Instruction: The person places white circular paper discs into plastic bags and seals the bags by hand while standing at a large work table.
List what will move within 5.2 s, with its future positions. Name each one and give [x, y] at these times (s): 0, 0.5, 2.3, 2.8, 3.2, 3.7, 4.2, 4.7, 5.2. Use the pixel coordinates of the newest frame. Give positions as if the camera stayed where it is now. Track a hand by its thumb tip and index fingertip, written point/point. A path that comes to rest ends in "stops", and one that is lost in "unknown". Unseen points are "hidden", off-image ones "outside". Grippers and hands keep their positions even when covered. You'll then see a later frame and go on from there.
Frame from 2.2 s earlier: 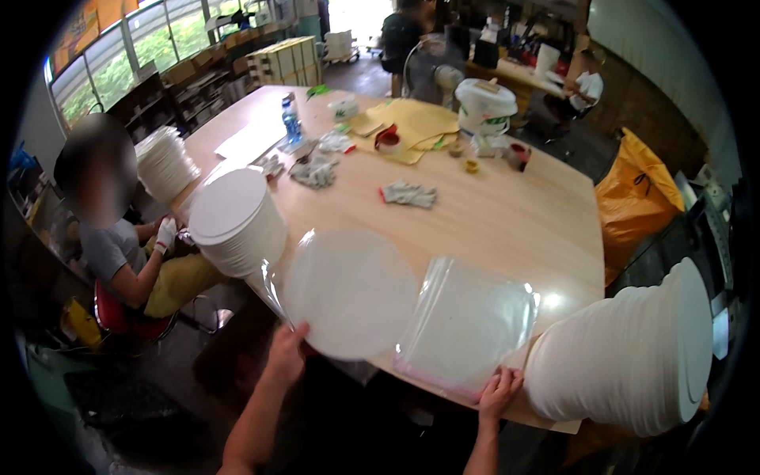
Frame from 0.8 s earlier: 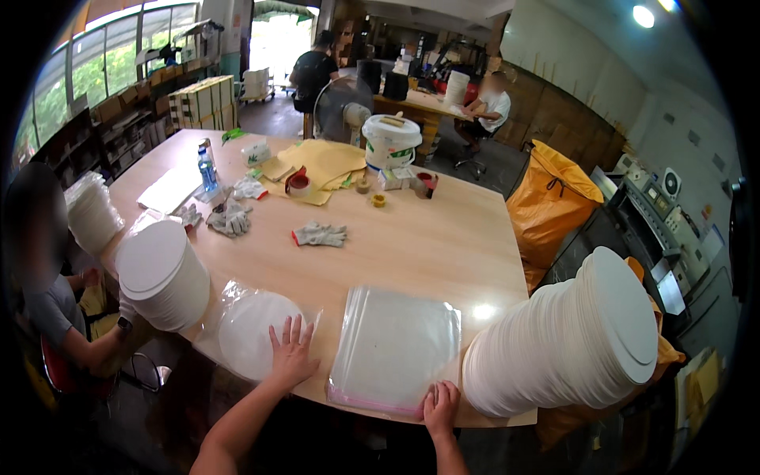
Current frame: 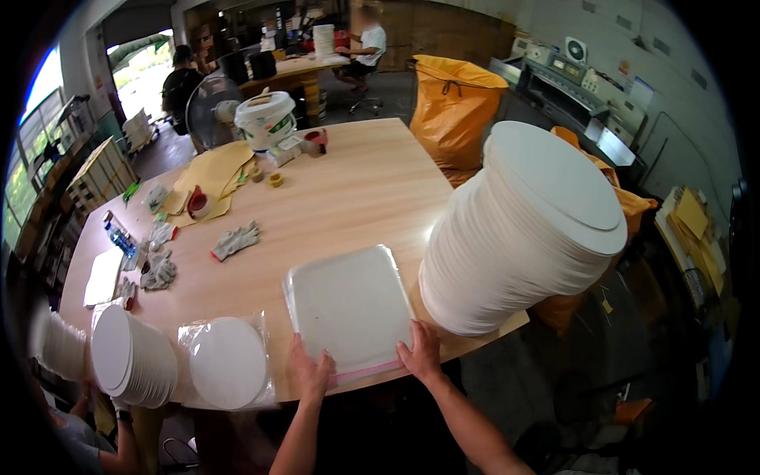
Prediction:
small bunch of white paper discs: [555, 176] [555, 176] [516, 254] [414, 296] [392, 326] [396, 335] [390, 377] [429, 401] [392, 419]
left hand: [323, 353]/[297, 335] [319, 356]/[301, 335] [453, 262]/[453, 234] [311, 337]/[323, 309] [341, 335]/[343, 330] [351, 340]/[351, 337] [348, 367]/[352, 362] [346, 363]/[343, 356] [347, 365]/[346, 351]
right hand: [401, 342]/[414, 320] [577, 317]/[582, 303] [642, 323]/[594, 286] [465, 331]/[462, 304] [429, 340]/[429, 320] [427, 338]/[429, 326] [435, 397]/[429, 390] [469, 413]/[459, 408] [440, 420]/[429, 418]

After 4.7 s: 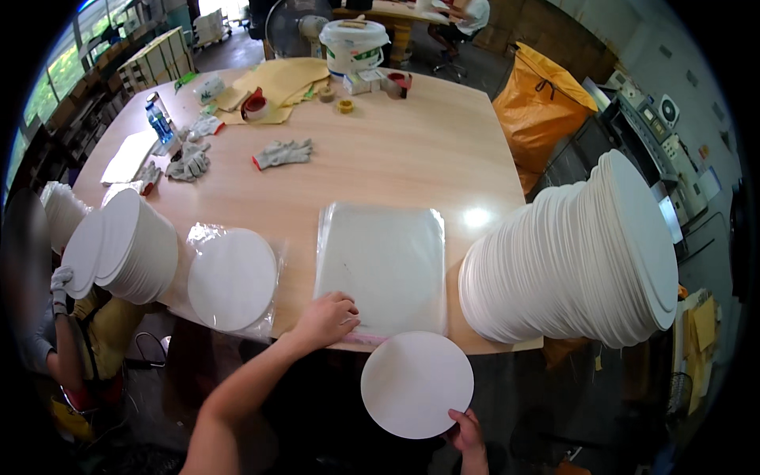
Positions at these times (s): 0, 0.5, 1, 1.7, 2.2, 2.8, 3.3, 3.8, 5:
small bunch of white paper discs: [417, 385] [375, 390] [376, 374] [397, 335] [396, 331] [404, 326] [395, 327] [409, 308] [371, 300]
clear plastic bag: [381, 270] [383, 273] [384, 271] [386, 273] [383, 273] [392, 275] [386, 278] [389, 284] [379, 287]
left hand: [354, 319]/[352, 310] [353, 321]/[357, 305] [356, 304]/[359, 295] [332, 310]/[337, 303] [335, 309]/[314, 289] [369, 309]/[346, 274] [368, 313]/[376, 309] [375, 330]/[380, 323] [326, 378]/[337, 372]
right hand: [450, 412]/[443, 402] [421, 409]/[411, 403] [415, 398]/[407, 394] [416, 376]/[408, 369] [409, 371]/[401, 363] [416, 369]/[409, 360] [422, 366]/[415, 359] [424, 354]/[419, 345] [372, 359]/[353, 355]

